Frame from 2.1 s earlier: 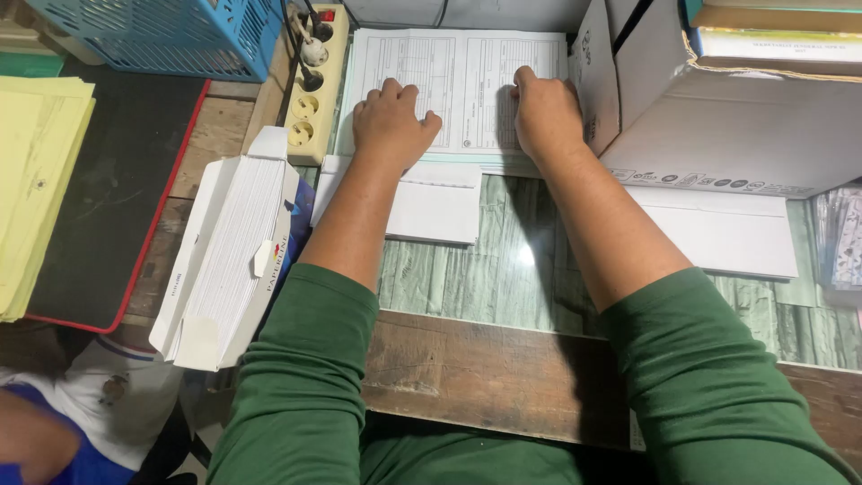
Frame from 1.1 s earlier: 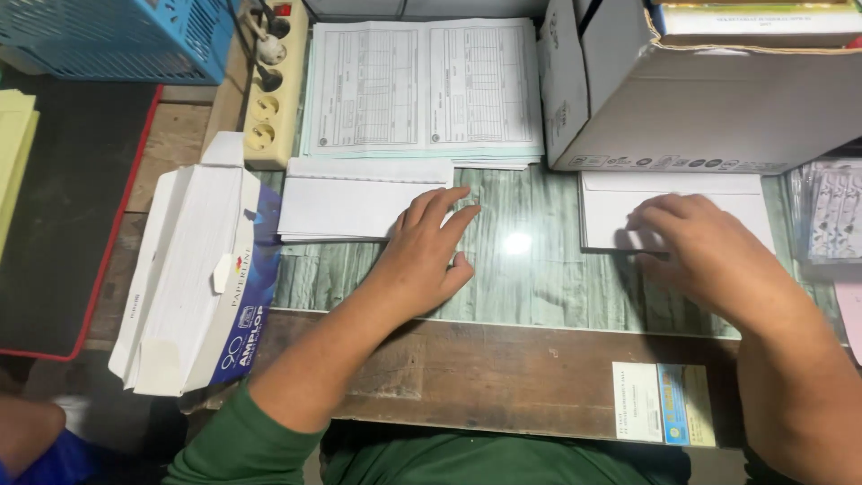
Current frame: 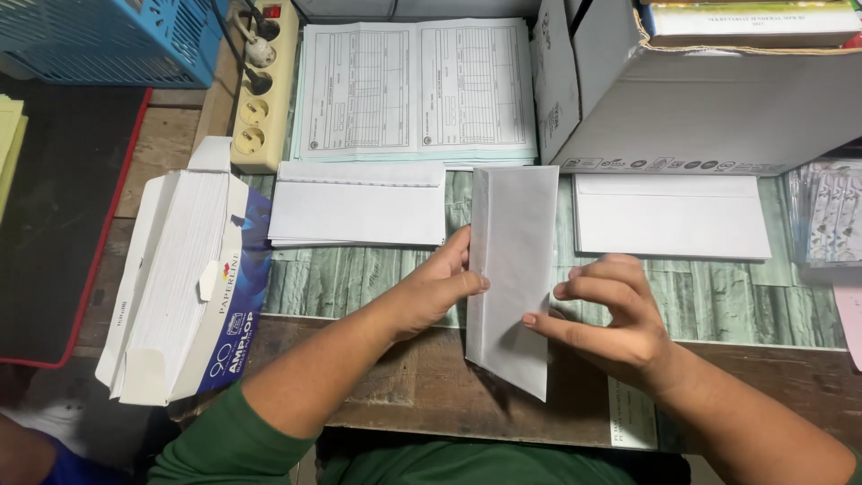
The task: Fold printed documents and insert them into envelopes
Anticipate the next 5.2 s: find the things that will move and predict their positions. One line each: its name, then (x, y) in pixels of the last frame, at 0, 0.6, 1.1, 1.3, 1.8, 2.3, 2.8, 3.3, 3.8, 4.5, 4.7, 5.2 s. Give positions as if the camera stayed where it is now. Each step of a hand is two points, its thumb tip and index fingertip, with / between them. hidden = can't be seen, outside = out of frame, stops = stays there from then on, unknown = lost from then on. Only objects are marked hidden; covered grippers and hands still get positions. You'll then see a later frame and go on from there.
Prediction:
white envelope: (512, 279) (516, 262) (532, 248) (524, 256) (552, 242) (527, 256) (480, 257) (467, 259) (362, 210) (362, 212) (365, 210) (358, 204)
printed form with long tables: hidden hidden hidden hidden (465, 243) (513, 282) (521, 296) (574, 315) (560, 301) (556, 298) stops
left hand: (477, 286)/(497, 236) (457, 256)/(487, 227) (472, 255)/(492, 221) (489, 271)/(478, 214) (448, 211)/(459, 217) (489, 254)/(494, 270) (505, 280)/(479, 243) (468, 325)/(482, 219) (356, 255)/(397, 185) (388, 268)/(378, 166) (392, 260)/(373, 177) (370, 222)/(390, 186)
right hand: (536, 312)/(537, 324) (563, 267)/(594, 189) (556, 278)/(559, 231) (558, 278)/(556, 240) (588, 248)/(623, 189) (574, 264)/(548, 252) (570, 263)/(570, 269) (598, 274)/(572, 263) (589, 256)/(563, 240) (581, 256)/(557, 239) stops

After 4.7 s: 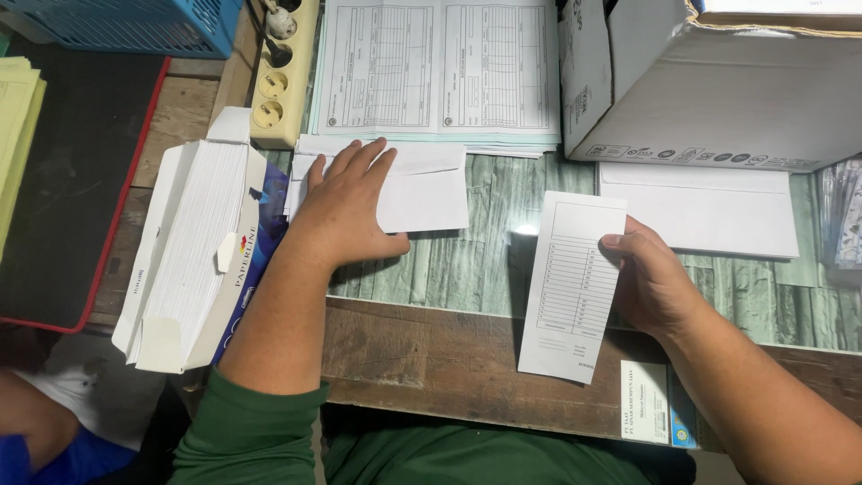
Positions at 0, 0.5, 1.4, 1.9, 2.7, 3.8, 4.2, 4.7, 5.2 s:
white envelope: (382, 190) (376, 183) (341, 166) stops
printed form with long tables: (572, 287) (570, 286) (552, 271) (562, 276) (543, 232) (556, 201) (564, 192) (566, 180) (565, 179)
left hand: (407, 243)/(391, 157) (387, 203)/(408, 167) (482, 250)/(486, 208) (529, 274)/(526, 250) (456, 194)/(455, 184) (420, 166)/(421, 184) (404, 160)/(395, 186) (399, 158)/(390, 184) (396, 153)/(386, 182)
right hand: (606, 245)/(580, 228) (601, 243)/(575, 224) (573, 257)/(577, 229) (567, 254)/(576, 224) (611, 256)/(594, 225) (716, 189)/(690, 203) (751, 186)/(736, 228) (769, 186)/(748, 215) (770, 182)/(748, 217)

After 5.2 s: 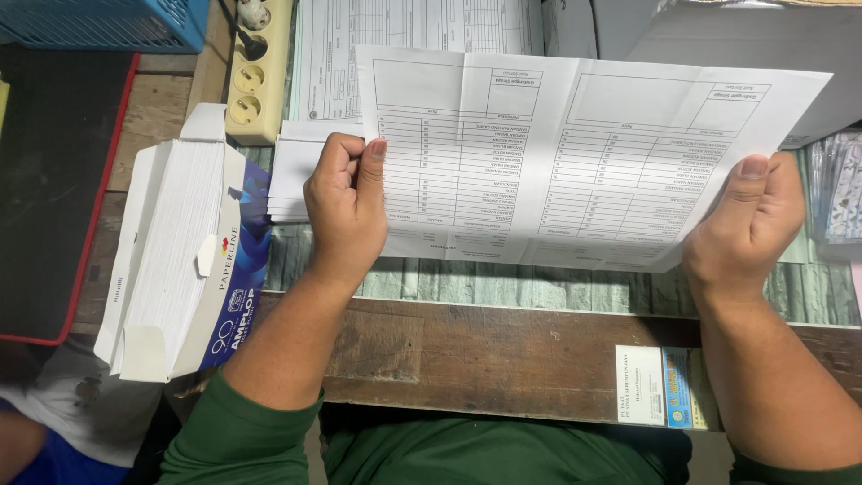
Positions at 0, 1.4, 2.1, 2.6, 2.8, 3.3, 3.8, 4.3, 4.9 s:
printed form with long tables: (552, 164) (530, 179) (528, 195) (540, 177) (529, 175) (528, 179) (516, 288) (523, 307) (523, 331)
left hand: (376, 145)/(368, 175) (424, 184)/(413, 151) (424, 183)/(420, 159) (420, 190)/(417, 159) (415, 175)/(417, 151) (423, 230)/(419, 156) (403, 279)/(359, 269) (532, 368)/(545, 282) (516, 390)/(516, 286)
right hand: (760, 159)/(739, 196) (657, 200)/(663, 143) (647, 208)/(646, 170) (692, 177)/(712, 148) (657, 213)/(657, 144) (642, 236)/(642, 166) (679, 329)/(642, 268) (534, 315)/(522, 261) (517, 366)/(530, 272)

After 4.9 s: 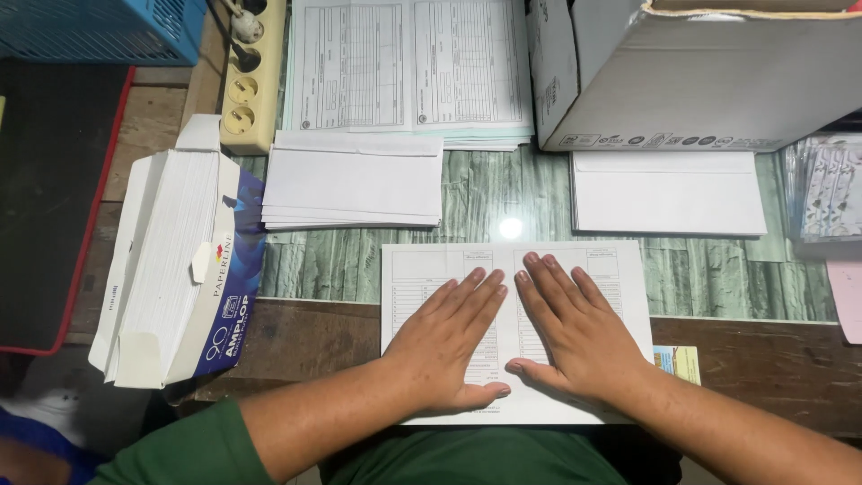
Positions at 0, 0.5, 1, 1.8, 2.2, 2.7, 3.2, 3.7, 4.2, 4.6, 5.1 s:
printed form with long tables: (513, 331) (509, 337) (506, 332) (494, 332) (496, 333) (506, 330) (506, 331) (494, 363) (499, 315) (426, 100) (397, 30)
left hand: (508, 390)/(505, 288) (448, 347)/(417, 266) (495, 355)/(472, 259) (517, 381)/(501, 298) (455, 347)/(430, 289) (506, 368)/(492, 303) (454, 377)/(397, 292) (420, 480)/(456, 383) (353, 312)/(365, 295) (158, 67)/(192, 57) (301, 88)/(320, 83)
right hand: (508, 366)/(519, 274) (551, 340)/(582, 267) (515, 331)/(540, 257) (513, 361)/(531, 290) (549, 357)/(581, 295) (509, 365)/(525, 300) (573, 406)/(602, 316) (606, 425)/(584, 396) (647, 283)/(635, 255) outside (486, 76)/(478, 73)

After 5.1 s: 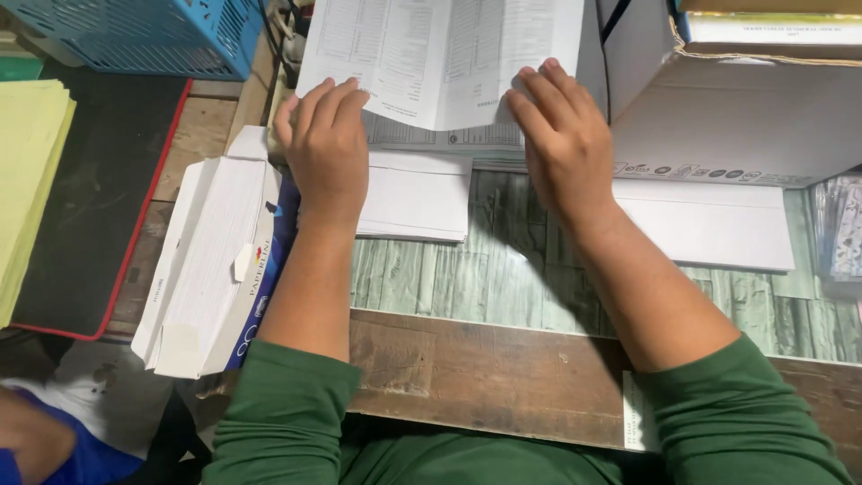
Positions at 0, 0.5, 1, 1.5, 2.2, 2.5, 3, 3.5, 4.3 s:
white envelope: (700, 224) (700, 224) (700, 224) (700, 224) (638, 218) (584, 219) (528, 229) (529, 194) (542, 188)
printed form with long tables: (444, 54) (443, 85) stops
left hand: (346, 102)/(365, 98) (361, 141)/(381, 130) (377, 148)/(380, 141) (396, 157)/(390, 144) (491, 225)/(486, 187) (497, 218)/(525, 199) (511, 232)/(516, 201) (472, 193)/(489, 177) (506, 223)/(478, 187)
right hand: (523, 99)/(516, 96) (540, 143)/(515, 126) (518, 153)/(507, 129) (609, 223)/(596, 192) (655, 262)/(651, 247) (629, 250)/(598, 226) (539, 333)/(511, 299) (551, 218)/(561, 171) (542, 218)/(550, 181)

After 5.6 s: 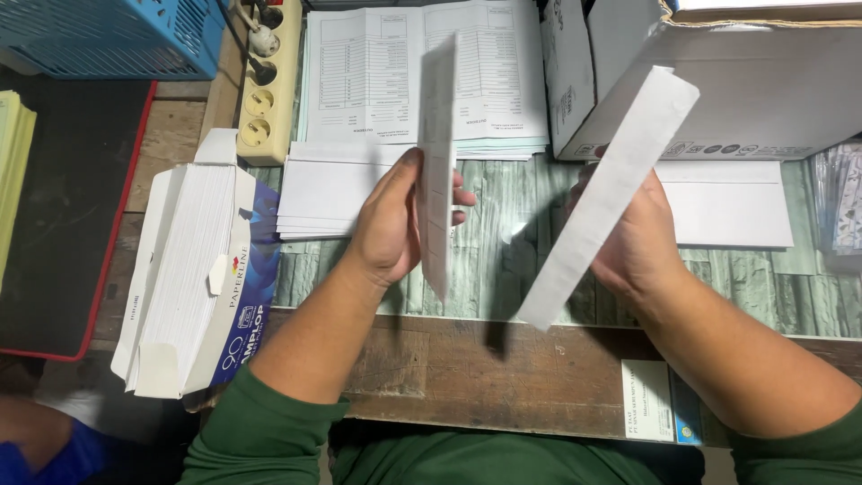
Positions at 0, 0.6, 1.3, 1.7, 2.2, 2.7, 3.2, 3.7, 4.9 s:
white envelope: (609, 198) (507, 216) (488, 211) (436, 188) (369, 185) (369, 191) stops
printed form with boxed fields: (436, 168) (510, 226) (582, 282) (575, 263) (521, 256) (508, 263) (499, 253) (513, 230) (484, 195)
left hand: (416, 152)/(440, 163) (483, 205)/(477, 227) (512, 273)/(481, 185) (434, 254)/(452, 154) (419, 247)/(411, 160) (428, 246)/(419, 140) (436, 248)/(421, 139) (499, 255)/(481, 197) (392, 151)/(401, 141)
right hand: (599, 185)/(604, 160) (599, 190)/(536, 181) (612, 213)/(598, 214) (608, 191)/(587, 192) (548, 190)/(509, 189) (534, 202)/(507, 218) (528, 220)/(512, 215) (520, 212)/(533, 188) (547, 191)/(536, 159)

